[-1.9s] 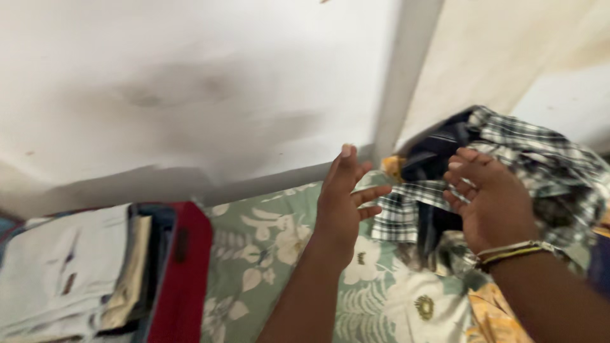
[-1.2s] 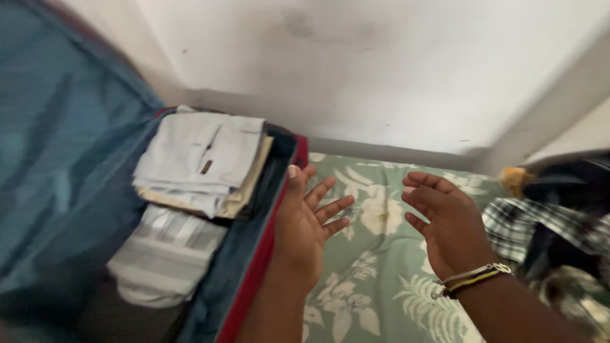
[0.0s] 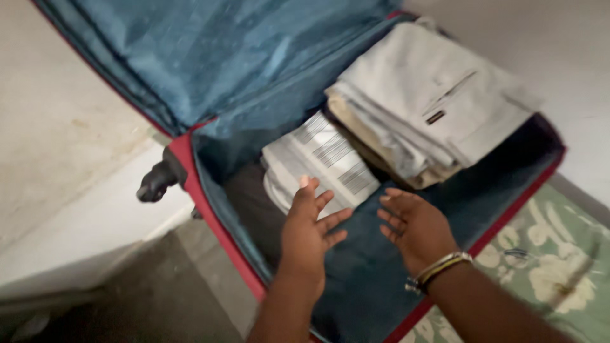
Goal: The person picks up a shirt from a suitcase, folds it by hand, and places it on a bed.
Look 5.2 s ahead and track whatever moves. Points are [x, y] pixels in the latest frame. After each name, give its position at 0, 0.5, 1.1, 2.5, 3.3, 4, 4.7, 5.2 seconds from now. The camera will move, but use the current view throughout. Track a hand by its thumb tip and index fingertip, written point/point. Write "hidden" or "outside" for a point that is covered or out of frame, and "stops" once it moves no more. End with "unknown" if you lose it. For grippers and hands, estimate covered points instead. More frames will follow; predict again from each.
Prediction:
white and grey striped shirt: [319, 167] [319, 167] [311, 158] [322, 191] [395, 226] [572, 308] outside outside
left hand: [305, 178]/[318, 182] [306, 177]/[314, 187] [300, 179]/[301, 190] [292, 192]/[303, 182] [349, 219]/[354, 209] [548, 253]/[559, 245] outside outside
right hand: [394, 198]/[387, 192] [359, 182]/[357, 186] [345, 173]/[343, 181] [357, 185]/[343, 189] [452, 218]/[428, 224] outside outside outside

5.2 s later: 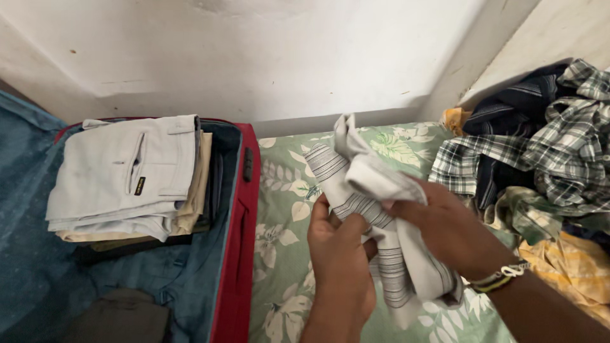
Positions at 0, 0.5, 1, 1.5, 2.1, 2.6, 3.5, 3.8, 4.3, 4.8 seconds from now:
white and grey striped shirt: [386, 219] [384, 221] [405, 224] [433, 203] [496, 195] [476, 193] [475, 190] [477, 191] [444, 188] [445, 191]
left hand: [365, 219]/[348, 187] [370, 241]/[355, 207] [360, 269]/[349, 237] [349, 251]/[303, 262] [394, 209]/[414, 234] [362, 236]/[346, 221] [460, 158]/[358, 123] [413, 161]/[385, 141] [400, 142]/[387, 138] [365, 164]/[338, 142]
right hand: [395, 208]/[385, 198] [371, 224]/[373, 202] [421, 185]/[426, 174] [470, 153]/[473, 158] [502, 137]/[473, 141] [525, 119]/[469, 122] [472, 112]/[453, 143] [483, 106]/[456, 131] [476, 174]/[472, 164] [502, 118]/[488, 132]

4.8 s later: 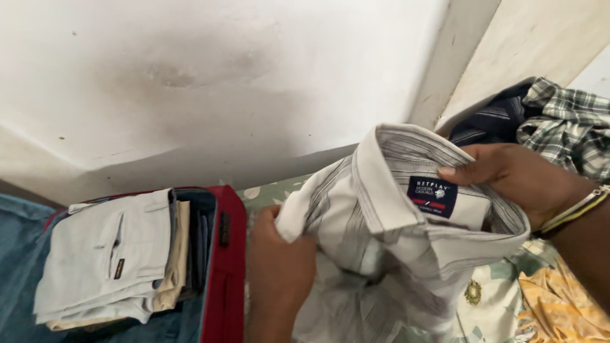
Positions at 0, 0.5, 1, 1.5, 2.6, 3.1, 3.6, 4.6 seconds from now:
white and grey striped shirt: [396, 248] [398, 247] [395, 251] [397, 251] [364, 241] [362, 245] [356, 253] [357, 276]
left hand: [310, 230]/[284, 207] [383, 251]/[372, 244] [387, 251]/[388, 235] [422, 280]/[407, 252] [373, 241]/[374, 244] [382, 238]/[383, 241] [377, 255]/[377, 252] [410, 288]/[389, 284]
right hand: [445, 166]/[438, 177] [413, 181]/[397, 184] [399, 190]/[385, 199] [409, 198]/[394, 206] [399, 262]/[401, 255] [390, 246]/[397, 232] [410, 244]/[394, 232] [411, 274]/[420, 269]

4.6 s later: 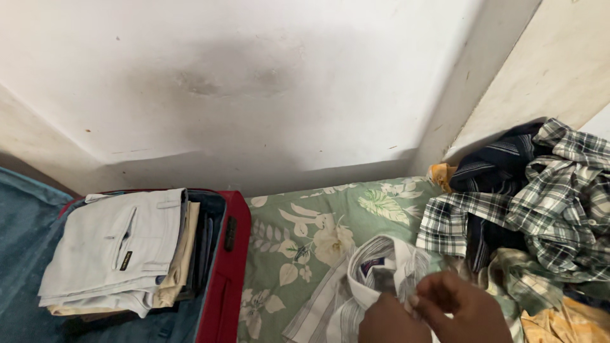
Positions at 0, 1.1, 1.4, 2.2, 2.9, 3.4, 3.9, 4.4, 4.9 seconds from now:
white and grey striped shirt: [362, 295] [367, 274] [370, 272] [371, 261] [381, 253] [379, 245] [379, 247] [365, 255] [368, 265]
left hand: [416, 314]/[395, 307] [409, 254]/[395, 252] [415, 248]/[402, 250] [391, 237]/[390, 238] [372, 195]/[379, 195] [402, 210]/[394, 203] [366, 198]/[364, 194] [379, 208]/[378, 213] [372, 213]/[375, 214]
right hand: [418, 300]/[427, 296] [418, 263]/[414, 256] [416, 257]/[410, 252] [405, 218]/[400, 226] [391, 221]/[400, 211] [409, 186]/[398, 191] [393, 190]/[384, 197] [400, 192]/[413, 187] [376, 222]/[375, 208]

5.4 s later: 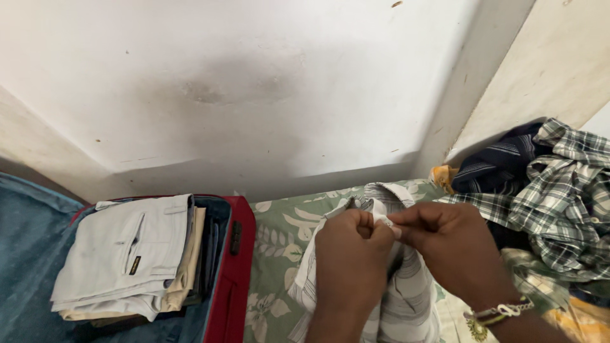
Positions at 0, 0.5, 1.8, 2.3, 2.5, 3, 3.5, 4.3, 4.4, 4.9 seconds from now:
white and grey striped shirt: [376, 267] [381, 264] [380, 270] [372, 275] [372, 272] [375, 265] [375, 273] [392, 277] stops
left hand: [391, 224]/[383, 236] [392, 225]/[382, 228] [387, 232]/[378, 231] [392, 241]/[383, 245] [389, 252]/[382, 256] [374, 254]/[368, 256] [370, 238]/[370, 238] [383, 230]/[386, 238] [389, 233]/[389, 240] [395, 243]/[388, 251]
right hand: [395, 229]/[392, 222] [394, 231]/[392, 227] [390, 234]/[383, 213] [389, 229]/[391, 224] [387, 230]/[384, 227] [410, 215]/[407, 209] [391, 225]/[395, 193] [394, 239]/[394, 230] [398, 240]/[393, 229] [393, 246]/[401, 237]

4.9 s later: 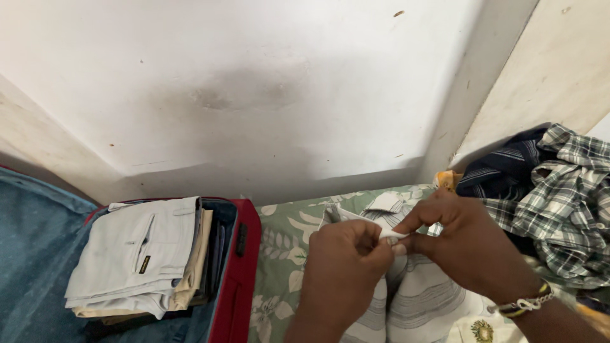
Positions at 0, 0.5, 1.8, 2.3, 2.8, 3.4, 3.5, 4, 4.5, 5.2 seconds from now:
white and grey striped shirt: [393, 278] [395, 277] [396, 287] [396, 287] [396, 286] [394, 287] [394, 285] [393, 273] [394, 263] [405, 274]
left hand: [393, 242]/[387, 251] [393, 243]/[385, 247] [390, 253]/[386, 252] [386, 235]/[391, 242] [386, 244]/[391, 246] [383, 244]/[385, 251] [379, 247]/[381, 249] [369, 246]/[368, 243] [371, 236]/[365, 237] [383, 248]/[380, 258]
right hand: [392, 247]/[400, 238] [398, 246]/[404, 238] [397, 254]/[396, 242] [386, 252]/[403, 236] [387, 255]/[397, 240] [386, 250]/[394, 233] [389, 248]/[390, 233] [394, 214]/[392, 210] [391, 211]/[391, 218] [400, 174]/[407, 164]

